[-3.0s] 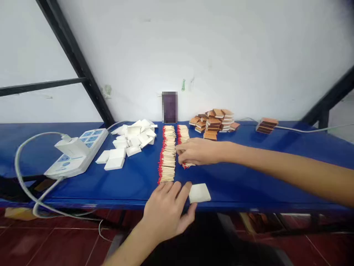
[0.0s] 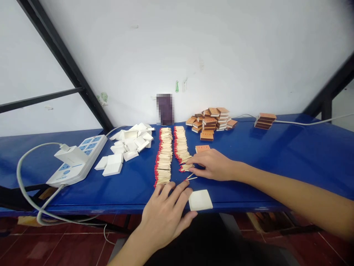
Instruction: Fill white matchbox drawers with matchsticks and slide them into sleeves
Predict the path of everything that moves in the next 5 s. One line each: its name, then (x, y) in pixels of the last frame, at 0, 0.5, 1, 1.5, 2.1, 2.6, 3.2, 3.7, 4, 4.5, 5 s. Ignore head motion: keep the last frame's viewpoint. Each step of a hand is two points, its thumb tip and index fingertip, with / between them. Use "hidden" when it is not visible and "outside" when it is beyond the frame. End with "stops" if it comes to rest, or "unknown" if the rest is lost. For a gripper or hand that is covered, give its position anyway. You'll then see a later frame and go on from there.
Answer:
single red-tipped matchstick: (191, 179) (188, 172) hidden hidden hidden hidden hidden hidden hidden hidden hidden
left hand: (195, 209)/(192, 191) (195, 209)/(190, 190) (191, 207)/(188, 192) (188, 207)/(187, 190) stops
right hand: (191, 169)/(187, 168) (192, 174)/(189, 168) (192, 169)/(190, 167) (191, 167)/(190, 168) (192, 171)/(191, 173) (192, 171)/(191, 173) (195, 172)/(195, 174) (199, 172)/(199, 174) (197, 174)/(195, 174) (196, 174)/(188, 175) (195, 173)/(186, 172)

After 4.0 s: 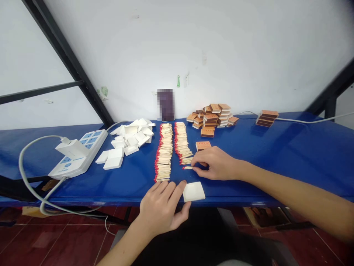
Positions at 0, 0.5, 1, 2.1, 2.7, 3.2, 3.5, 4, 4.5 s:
right hand: (197, 169)/(194, 170) (195, 169)/(187, 170) (195, 168)/(186, 167) (193, 167)/(191, 169) (193, 168)/(194, 170) (191, 174)/(194, 172) (190, 173)/(194, 172) (189, 169)/(194, 170) (190, 162)/(191, 164)

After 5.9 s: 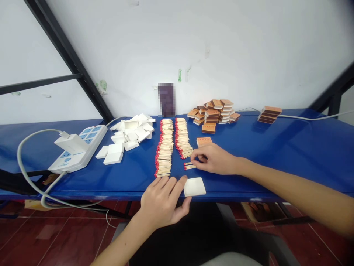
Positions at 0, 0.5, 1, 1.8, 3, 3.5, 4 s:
right hand: (194, 162)/(194, 165) (196, 156)/(195, 157) (194, 156)/(192, 157) (194, 157)/(194, 159) (194, 157)/(190, 159) (195, 159)/(195, 162) (201, 161)/(197, 161)

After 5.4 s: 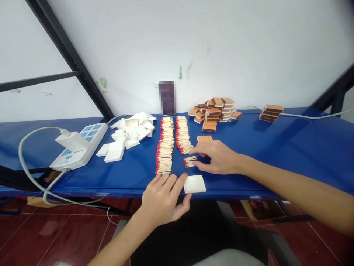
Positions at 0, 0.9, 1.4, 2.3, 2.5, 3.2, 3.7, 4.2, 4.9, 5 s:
small bunch of red-tipped matches: (190, 161) (190, 162) (191, 163) (191, 161) (191, 159) (191, 173) (190, 180) stops
right hand: (195, 162)/(189, 156) (193, 164)/(189, 164) (192, 164)/(193, 164) (192, 162)/(191, 164) (193, 161)/(192, 162) (193, 176)/(192, 177) (196, 183)/(189, 182) (200, 186)/(188, 183) (198, 160)/(202, 162) (198, 160)/(202, 162)

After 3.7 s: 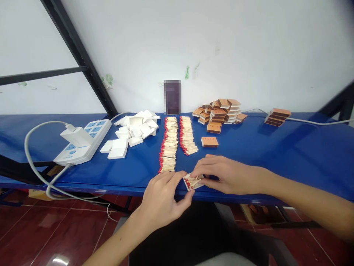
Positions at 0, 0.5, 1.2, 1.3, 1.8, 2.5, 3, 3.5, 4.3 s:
small bunch of red-tipped matches: (194, 181) (195, 182) (194, 184) (194, 184) (195, 185) (195, 186) (198, 187) stops
single red-tipped matchstick: hidden hidden (196, 162) (196, 160) (195, 181) hidden hidden hidden hidden
right hand: (201, 184)/(193, 183) (205, 188)/(193, 184) (203, 161)/(206, 164) (203, 161)/(206, 164) (201, 185)/(198, 186) (198, 187)/(198, 187) (199, 154)/(195, 154) (197, 156)/(196, 156) (198, 157)/(197, 159)

